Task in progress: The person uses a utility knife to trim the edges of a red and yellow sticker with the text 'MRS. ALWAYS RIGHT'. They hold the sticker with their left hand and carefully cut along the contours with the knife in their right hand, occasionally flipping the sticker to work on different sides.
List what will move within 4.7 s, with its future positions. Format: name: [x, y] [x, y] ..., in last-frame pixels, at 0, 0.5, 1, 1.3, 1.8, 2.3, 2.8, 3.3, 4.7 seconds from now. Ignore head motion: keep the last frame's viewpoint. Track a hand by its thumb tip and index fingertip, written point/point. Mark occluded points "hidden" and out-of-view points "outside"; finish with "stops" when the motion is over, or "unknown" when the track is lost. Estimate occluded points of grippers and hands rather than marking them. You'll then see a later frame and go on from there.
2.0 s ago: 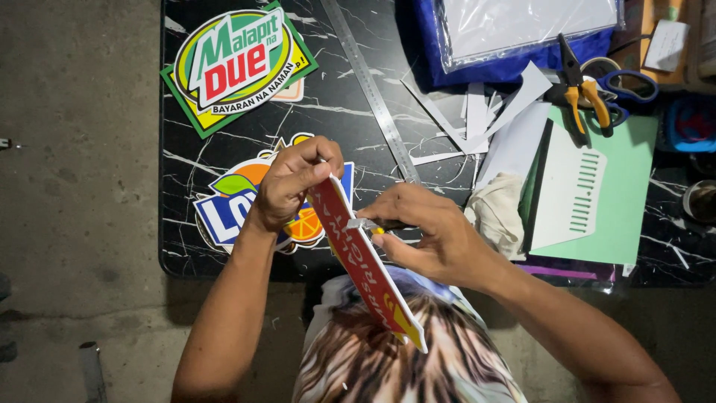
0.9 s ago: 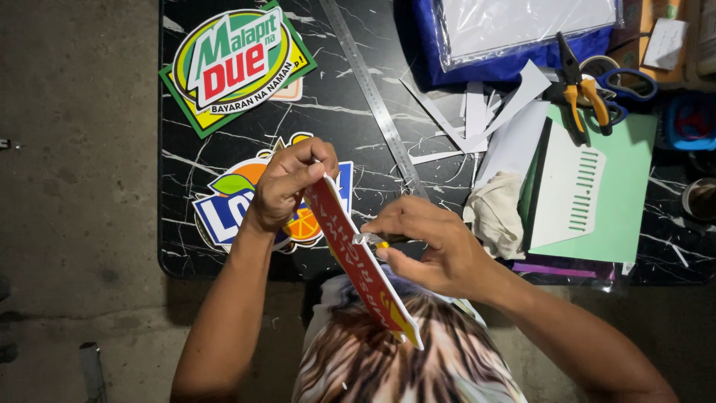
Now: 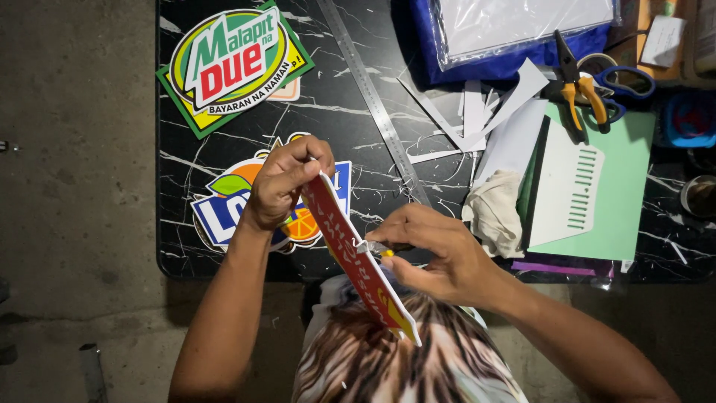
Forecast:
yellow and black utility knife: [386, 250] [390, 256] [395, 263] [399, 267] [405, 274] [410, 284] [418, 298] [423, 304] [427, 303]
right hand: [388, 265]/[372, 237] [391, 273]/[375, 242] [398, 278]/[379, 249] [403, 282]/[383, 254] [409, 291]/[387, 262] [414, 300]/[393, 269] [419, 313]/[400, 282] [425, 319]/[403, 290] [427, 316]/[406, 288]

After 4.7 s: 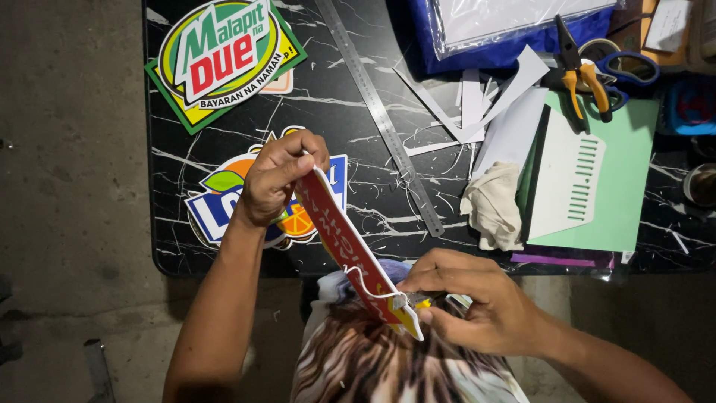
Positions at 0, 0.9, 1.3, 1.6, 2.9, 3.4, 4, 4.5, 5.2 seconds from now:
red and yellow 'MRS. ALWAYS RIGHT' sticker sign: [350, 254] [352, 256] [350, 244] [368, 230] [378, 325] [308, 325] [344, 328] [380, 303] [400, 286]
yellow and black utility knife: [423, 301] [451, 291] [482, 217] [504, 247] [495, 265] [509, 281] [548, 294] [525, 293] [513, 288]
left hand: [306, 157]/[314, 170] [313, 159]/[321, 173] [302, 162]/[305, 161] [280, 198]/[277, 192] outside/[365, 378] [251, 272]/[313, 281] [288, 315]/[341, 308] [318, 378]/[383, 345] [397, 355]/[386, 350]
right hand: [423, 315]/[401, 286] [429, 306]/[423, 294] [460, 225]/[464, 185] [467, 247]/[473, 229] [495, 266]/[491, 248] [495, 277]/[514, 209] [536, 273]/[494, 248] [482, 266]/[516, 228] [473, 260]/[504, 235]

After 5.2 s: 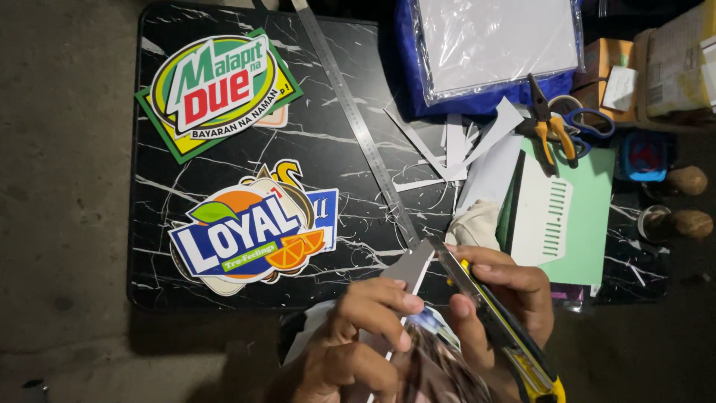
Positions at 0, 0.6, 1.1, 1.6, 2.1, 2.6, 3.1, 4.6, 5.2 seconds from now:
red and yellow 'MRS. ALWAYS RIGHT' sticker sign: [396, 325] [398, 331] [399, 333] [401, 334] [402, 333] [399, 329] [366, 338] [347, 365] [387, 362]
yellow and black utility knife: [498, 320] [498, 325] [498, 329] [501, 330] [501, 330] [500, 329] [531, 293] [504, 341] [463, 333]
left hand: [399, 397]/[385, 391] [403, 398]/[386, 399] [408, 402]/[388, 402] outside outside [405, 402]/[385, 399] [319, 388]/[348, 366] [234, 363]/[323, 379] [312, 396]/outside
right hand: [460, 294]/[487, 270] [460, 298]/[488, 274] [461, 300]/[485, 279] [464, 304]/[485, 280] [463, 305]/[484, 280] [459, 303]/[477, 279] [501, 267]/[511, 243] [456, 317]/[500, 293] [457, 361]/[465, 348]

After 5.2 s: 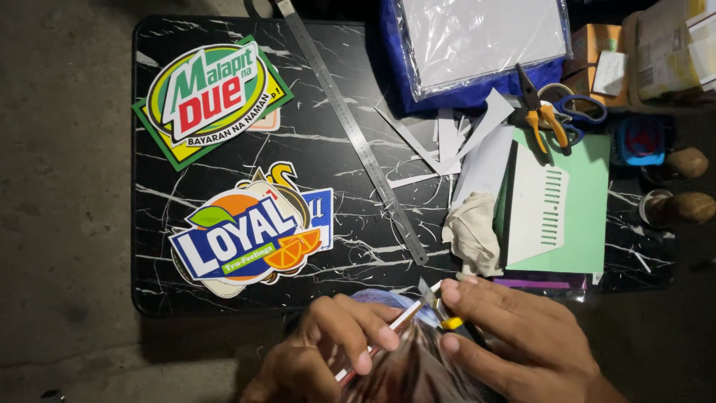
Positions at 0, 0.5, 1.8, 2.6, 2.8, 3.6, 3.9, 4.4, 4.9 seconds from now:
red and yellow 'MRS. ALWAYS RIGHT' sticker sign: [375, 347] [375, 352] [312, 372] [317, 325] [326, 298] [345, 309] stops
yellow and black utility knife: [450, 319] [452, 321] [505, 283] [500, 287] [497, 287] [489, 281] [497, 257] [471, 238] [402, 250]
left hand: [300, 379]/outside [284, 390]/outside [211, 328]/[283, 377] [198, 230]/[271, 247] [176, 205]/[239, 199] [365, 277]/[373, 256] [366, 275]/[370, 262] stops
right hand: [445, 346]/[451, 332] [459, 355]/[458, 334] [434, 297]/[462, 248] [441, 288]/[465, 247] [436, 285]/[472, 250] [447, 274]/[461, 228] [484, 324]/[488, 214] [475, 229]/[459, 206] [407, 255]/[395, 252]

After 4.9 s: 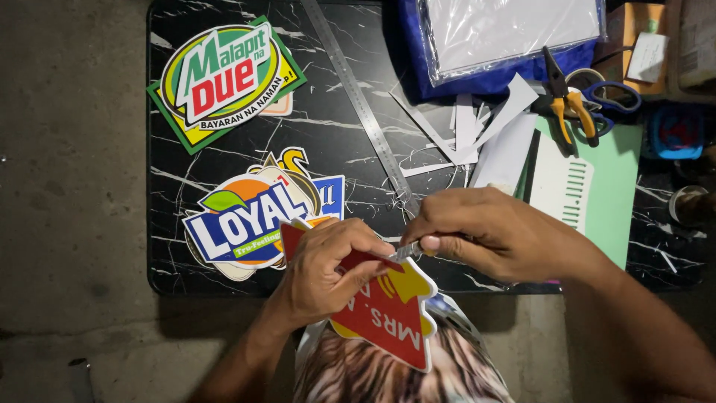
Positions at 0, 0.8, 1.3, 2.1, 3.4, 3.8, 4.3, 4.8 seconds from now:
yellow and black utility knife: [420, 242] [416, 245] [415, 247] [414, 252] [413, 254] [414, 257] [414, 259] [419, 263]
right hand: [424, 248]/[411, 243] [421, 248]/[405, 241] [425, 247]/[406, 241] [432, 255]/[406, 242] [430, 254]/[406, 247] [435, 258]/[410, 251] [433, 256]/[418, 252] [434, 260]/[420, 257]

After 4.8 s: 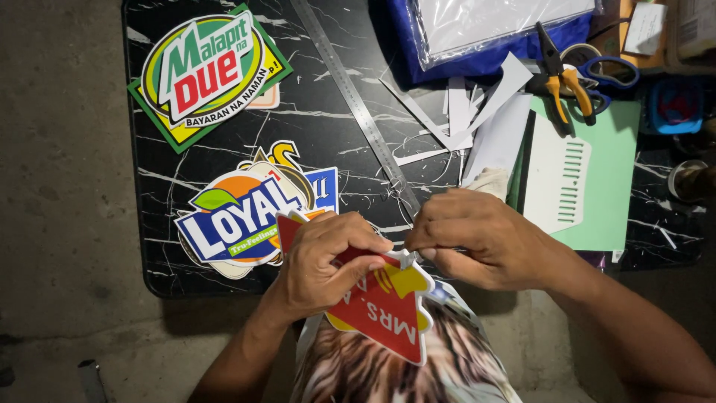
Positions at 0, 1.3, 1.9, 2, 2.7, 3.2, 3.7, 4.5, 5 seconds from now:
yellow and black utility knife: [414, 255] [435, 272] [423, 250] [417, 252] [412, 263] [417, 269] [416, 260] [412, 263] [418, 262]
left hand: [384, 262]/[381, 248] [377, 259]/[378, 245] [373, 257]/[367, 238] [373, 257]/[369, 239] [373, 258]/[369, 242] [371, 256]/[368, 241] [370, 256]/[365, 239] stops
right hand: [429, 251]/[415, 249] [445, 267]/[435, 267] [432, 250]/[420, 248] [425, 255]/[416, 252] [423, 262]/[419, 258] [426, 268]/[436, 269] [424, 261]/[415, 257] [426, 264]/[414, 251] [431, 260]/[419, 251]

